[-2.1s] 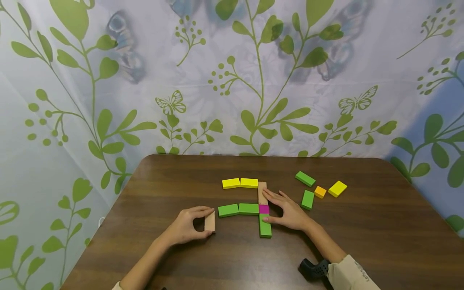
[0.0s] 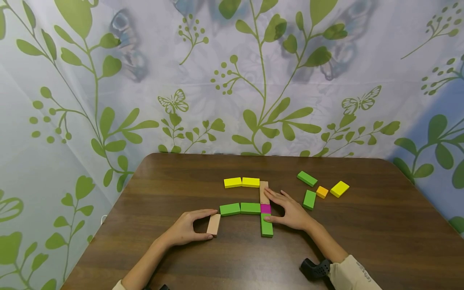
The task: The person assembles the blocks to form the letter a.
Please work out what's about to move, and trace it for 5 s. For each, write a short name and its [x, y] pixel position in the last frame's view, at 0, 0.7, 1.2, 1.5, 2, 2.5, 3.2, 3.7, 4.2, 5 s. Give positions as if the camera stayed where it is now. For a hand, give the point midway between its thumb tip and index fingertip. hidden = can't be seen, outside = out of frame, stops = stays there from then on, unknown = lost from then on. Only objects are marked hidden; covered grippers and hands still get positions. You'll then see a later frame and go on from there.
green rectangular block: [310, 200] [310, 200] [310, 200] [310, 200] [310, 200] [310, 200] [308, 200] [303, 205] [294, 224] [294, 231]

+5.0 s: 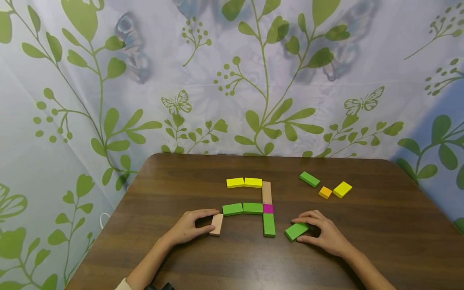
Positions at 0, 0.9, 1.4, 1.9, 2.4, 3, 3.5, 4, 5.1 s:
green rectangular block: [297, 231] [262, 230] [231, 241] stops
right hand: [299, 231] [265, 233] [233, 244] stops

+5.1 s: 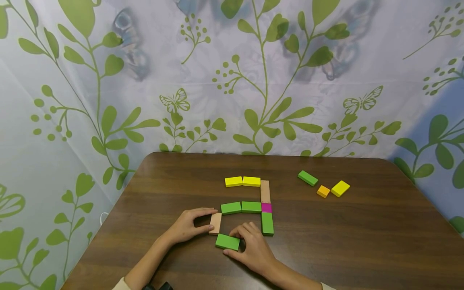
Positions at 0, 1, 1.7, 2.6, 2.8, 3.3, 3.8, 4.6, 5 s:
green rectangular block: [308, 177] [308, 177] [308, 177] [308, 177] [308, 178] [306, 179] [285, 185] [254, 249] [252, 249]
right hand: [230, 246] [230, 246] [248, 213] [313, 175] [313, 178] [313, 180] [293, 187] [259, 249] [257, 250]

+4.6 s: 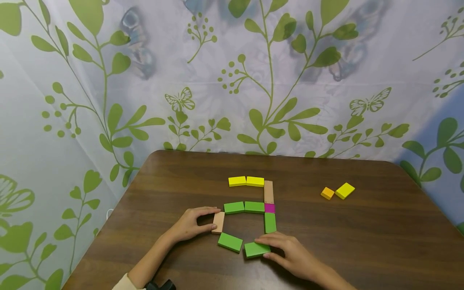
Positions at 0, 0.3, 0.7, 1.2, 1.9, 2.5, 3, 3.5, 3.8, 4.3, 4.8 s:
right hand: [262, 249] [260, 251] [259, 249] [259, 248] [242, 247] [241, 250] [240, 250] [265, 217] [302, 191] [329, 189] [329, 194]

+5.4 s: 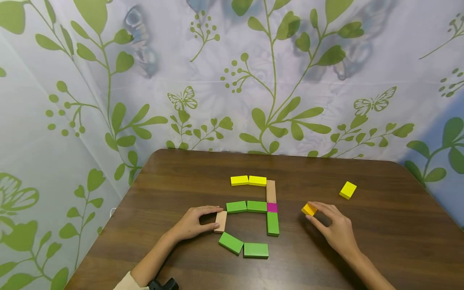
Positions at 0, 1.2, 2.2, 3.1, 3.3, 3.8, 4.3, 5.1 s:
small orange cube: [309, 209] [279, 248] [275, 245] [274, 245] [273, 245] [273, 244] [271, 243] [269, 242]
right hand: [313, 212] [280, 251] [281, 249] [279, 250] [278, 251] [278, 249] stops

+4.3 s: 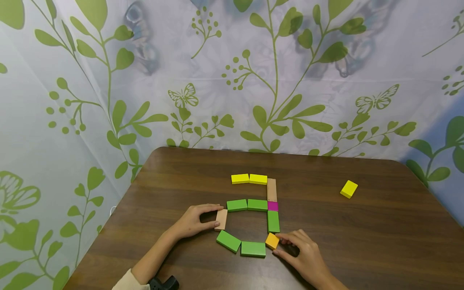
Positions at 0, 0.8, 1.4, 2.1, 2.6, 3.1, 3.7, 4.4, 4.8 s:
right hand: [277, 245] [276, 245] [277, 245] [258, 250] [257, 248] [258, 246] [258, 245] [247, 246] [237, 248]

